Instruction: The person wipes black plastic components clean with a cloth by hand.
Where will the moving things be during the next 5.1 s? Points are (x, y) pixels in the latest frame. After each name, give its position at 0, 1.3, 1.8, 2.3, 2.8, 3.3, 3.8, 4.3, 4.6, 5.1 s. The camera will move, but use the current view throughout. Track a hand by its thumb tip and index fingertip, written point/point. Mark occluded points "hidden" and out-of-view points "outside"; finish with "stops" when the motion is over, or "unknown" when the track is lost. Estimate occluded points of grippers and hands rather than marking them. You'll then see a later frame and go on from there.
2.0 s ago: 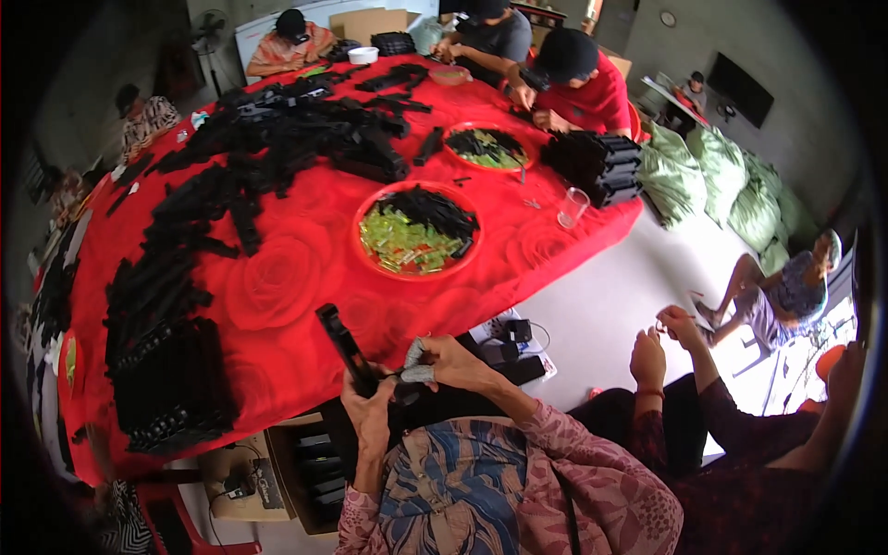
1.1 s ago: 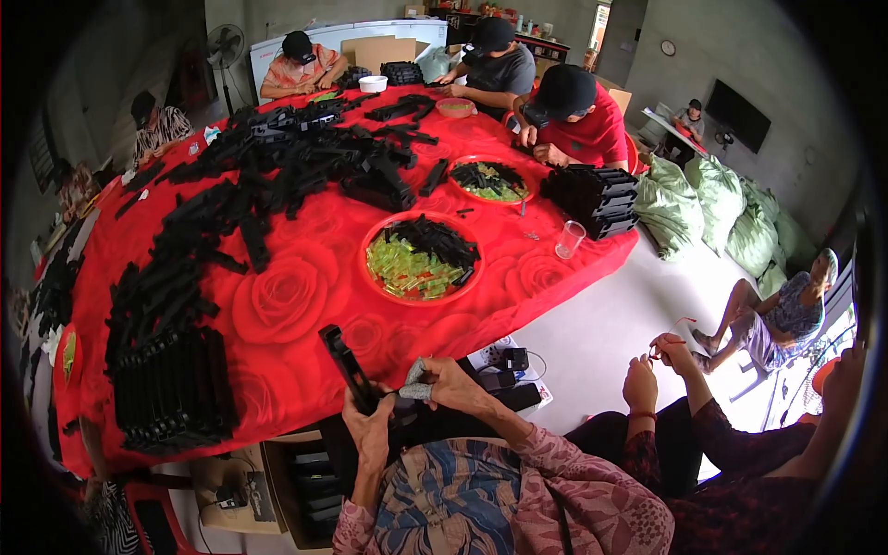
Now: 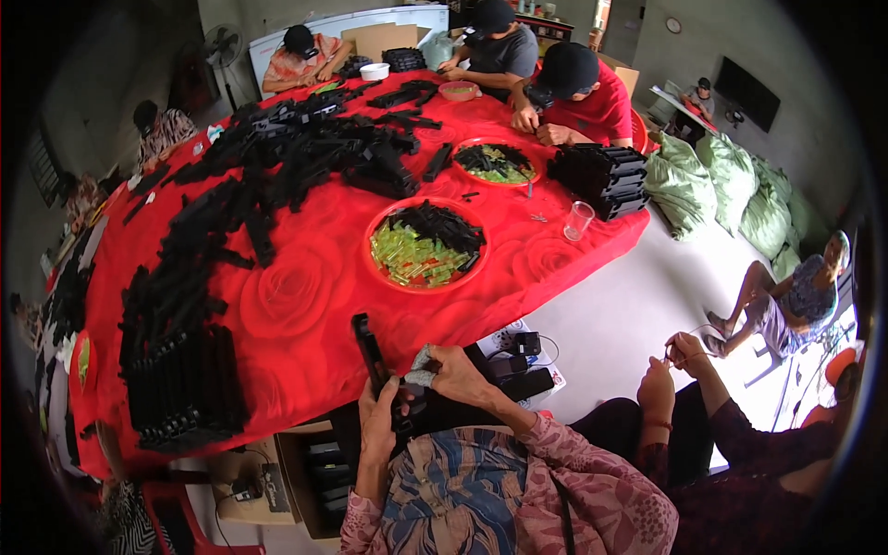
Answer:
long black plastic component: (375, 364) (395, 381) (394, 386) (389, 381) (379, 380) (390, 383) (392, 373) (389, 378) (397, 364) (409, 377)
left hand: (392, 376)/(394, 374) (381, 389)/(396, 383) (378, 392)/(395, 386) (383, 394)/(393, 391) (386, 392)/(389, 390) (386, 396)/(386, 392) (388, 391)/(387, 389) (388, 396)/(387, 391) (395, 384)/(397, 383) (404, 395)/(411, 397)
right hand: (417, 376)/(417, 369) (413, 361)/(401, 362) (417, 356)/(415, 352) (394, 379)/(397, 372) (401, 376)/(397, 365) (403, 379)/(400, 368) (404, 375)/(402, 363) (399, 384)/(401, 372) (415, 350)/(421, 344) (412, 339)/(408, 321)

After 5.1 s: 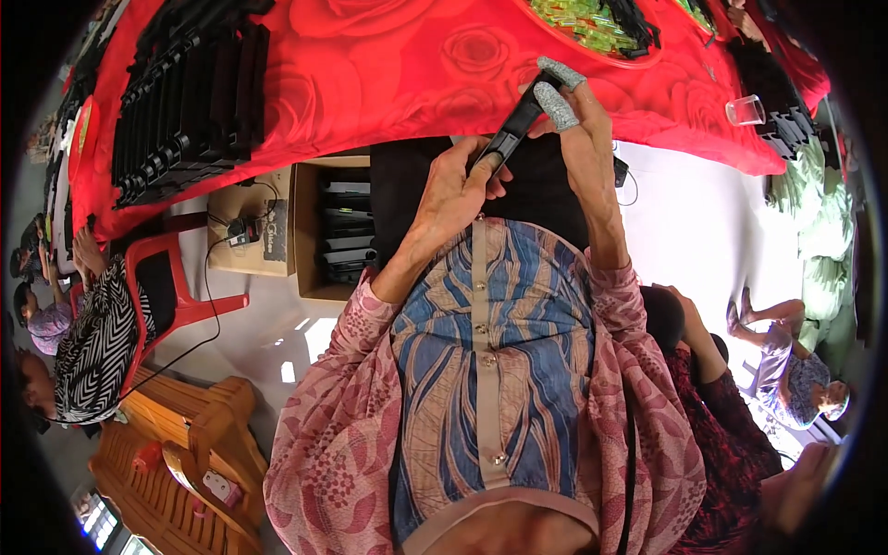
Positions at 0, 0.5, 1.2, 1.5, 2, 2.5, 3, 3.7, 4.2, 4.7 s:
long black plastic component: (511, 135) (498, 135) (496, 136) (472, 121) (455, 119) (468, 114) stops
left hand: (491, 155)/(497, 161) (490, 149)/(483, 156) (489, 159)/(479, 148) (476, 139)/(470, 138) (455, 132)/(454, 129) (475, 149)/(452, 123) (482, 157)/(465, 135) (473, 134)/(466, 125) (466, 130)/(463, 118) (458, 126)/(471, 112)
right hand: (543, 89)/(544, 66) (519, 113)/(532, 70) (503, 139)/(517, 80) (500, 126)/(519, 75) (489, 153)/(481, 126) (471, 175)/(470, 139) (474, 187)/(471, 146) (500, 160)/(497, 128) (506, 167)/(493, 138) (491, 172)/(487, 134)

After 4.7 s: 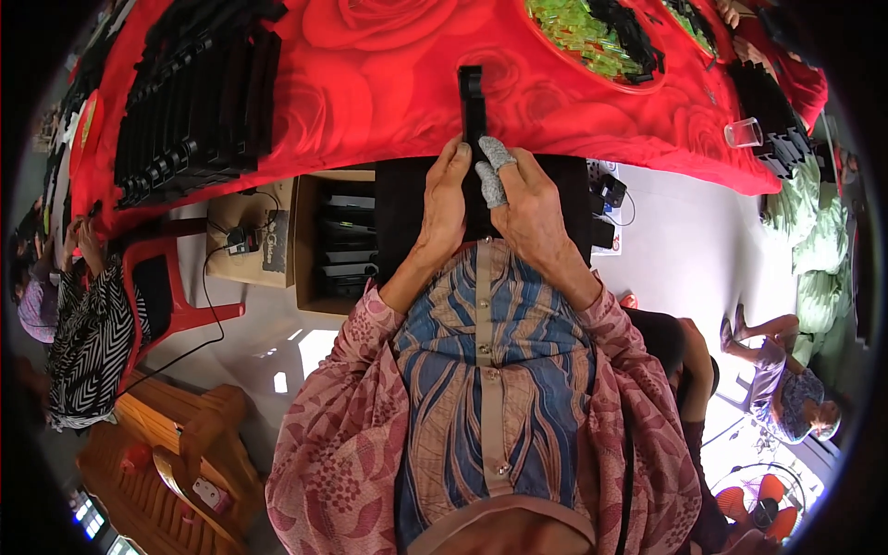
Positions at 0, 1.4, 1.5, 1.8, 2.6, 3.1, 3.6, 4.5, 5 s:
long black plastic component: (475, 137) (479, 142) (479, 141) (476, 136) (485, 129) (484, 139) (492, 149) (491, 144) (477, 141)
left hand: (464, 147)/(477, 134) (465, 150)/(489, 150) (462, 151)/(489, 153) (446, 152)/(491, 163) (470, 148)/(505, 156) (451, 143)/(499, 152) (475, 152)/(506, 167) (505, 171)/(485, 160) (467, 159)/(461, 149)
right hand: (495, 194)/(492, 157) (489, 205)/(495, 179) (488, 206)/(494, 180) (487, 204)/(493, 179) (492, 180)/(498, 165) (501, 194)/(501, 162) (523, 166)/(523, 137) (528, 152)/(524, 142) (509, 156)/(517, 148)

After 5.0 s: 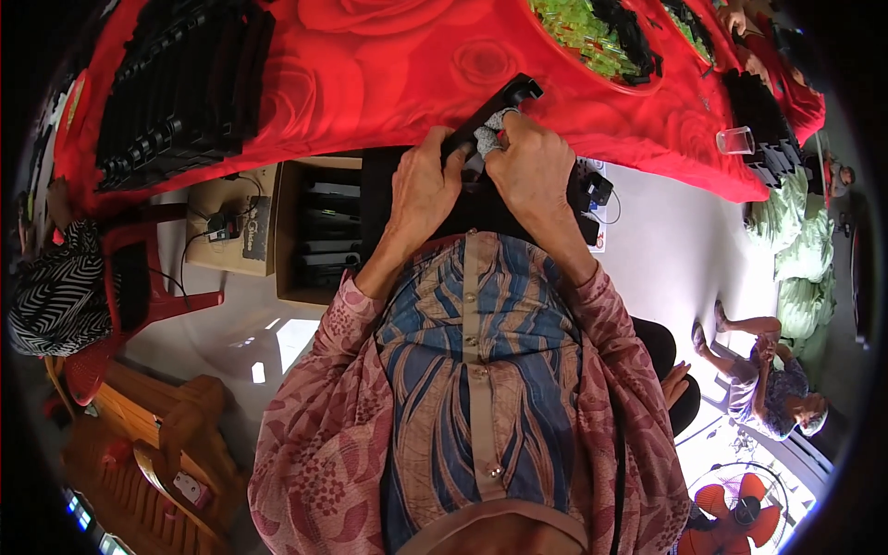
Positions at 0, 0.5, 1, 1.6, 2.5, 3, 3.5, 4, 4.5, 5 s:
long black plastic component: (470, 130) (465, 120) (476, 115) (477, 111) (479, 112) (476, 119) (470, 126) (468, 125) (463, 116) (474, 120)
left hand: (459, 149)/(453, 138) (459, 140)/(445, 145) (478, 157)/(457, 150) (470, 136)/(459, 137) (474, 136)/(459, 134) (478, 143)/(462, 136) (464, 140)/(462, 133) (471, 133)/(461, 130) (463, 134)/(470, 128) (463, 146)/(457, 126)
right hand: (502, 148)/(511, 140) (484, 167)/(486, 149) (483, 182)/(484, 159) (474, 168)/(481, 153) (490, 168)/(491, 146) (482, 158)/(489, 147) (482, 165)/(488, 150) (484, 165)/(484, 140) (519, 150)/(512, 117) (504, 147)/(503, 131)

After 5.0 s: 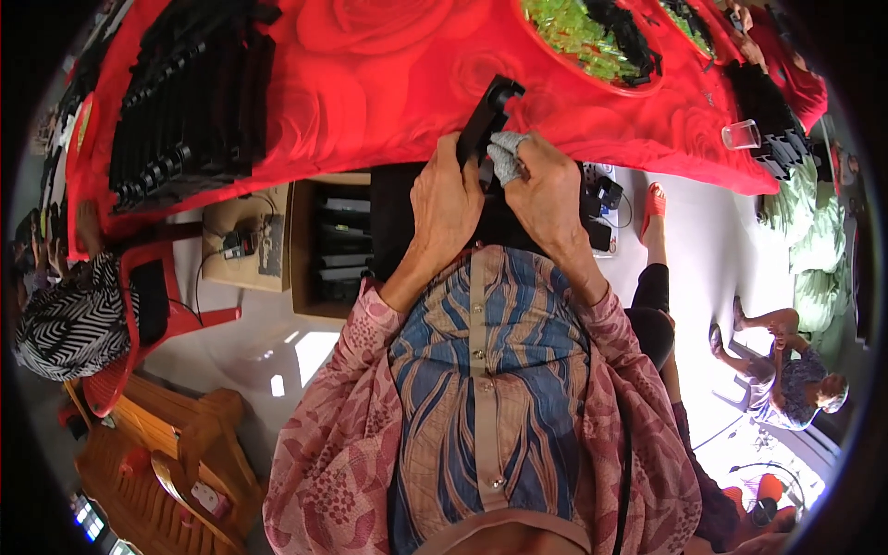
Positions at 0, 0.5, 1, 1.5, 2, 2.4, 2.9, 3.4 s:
left hand: (468, 161)/(460, 141) (472, 163)/(466, 146) (467, 163)/(464, 151) (477, 153)/(473, 153) (489, 146)/(477, 162) (484, 147)/(476, 161) (478, 149)/(478, 158) (481, 156)/(479, 159)
right hand: (507, 160)/(505, 144) (502, 169)/(505, 156) (492, 167)/(499, 163) (509, 141)/(511, 136) (512, 150)/(515, 130) (498, 146)/(510, 134) (488, 151)/(501, 135) (492, 153)/(502, 137)

